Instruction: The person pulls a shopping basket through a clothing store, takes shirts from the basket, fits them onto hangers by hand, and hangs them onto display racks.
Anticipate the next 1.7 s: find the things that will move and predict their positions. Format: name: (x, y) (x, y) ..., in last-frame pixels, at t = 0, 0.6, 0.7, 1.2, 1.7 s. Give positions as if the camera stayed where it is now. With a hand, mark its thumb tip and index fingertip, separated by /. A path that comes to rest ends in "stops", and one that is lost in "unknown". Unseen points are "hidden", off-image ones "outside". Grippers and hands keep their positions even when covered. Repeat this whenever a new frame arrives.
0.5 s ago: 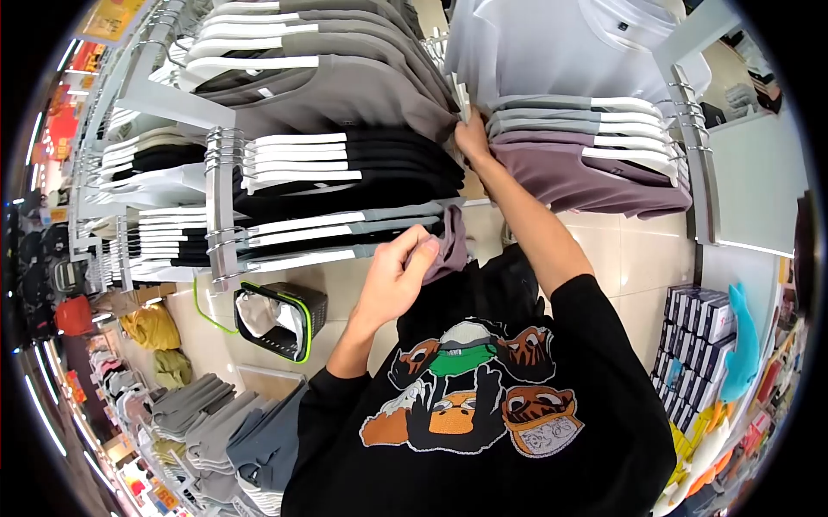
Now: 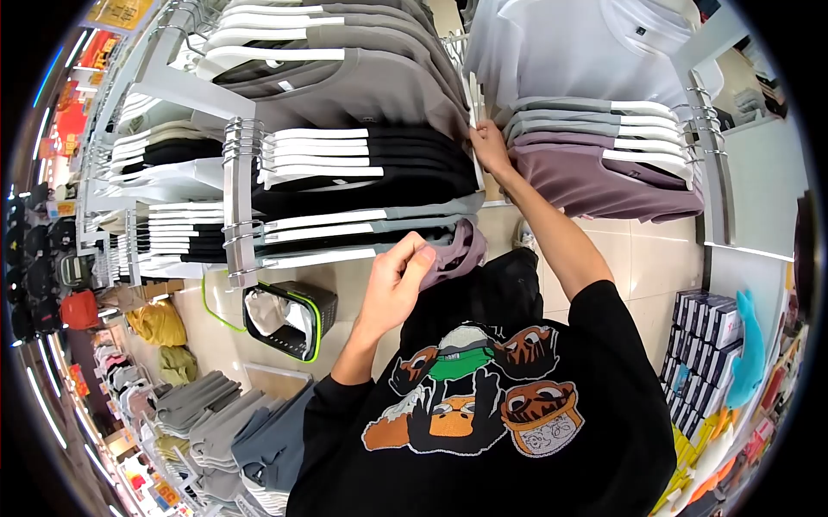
mauve T-shirt: (455, 252) (455, 236) (460, 240) (502, 291) (558, 345)
white hanger with metal hook: (475, 114) (526, 160) (547, 187) (610, 291) (643, 350)
left hand: (428, 249)/(422, 264) (429, 233)/(430, 227) (432, 229)/(439, 230) (479, 256)/(481, 273) (551, 313)/(537, 322)
right hand: (469, 130)/(472, 128) (542, 244)/(544, 240) (562, 259)/(562, 255) (616, 325)/(612, 328) (647, 367)/(643, 363)

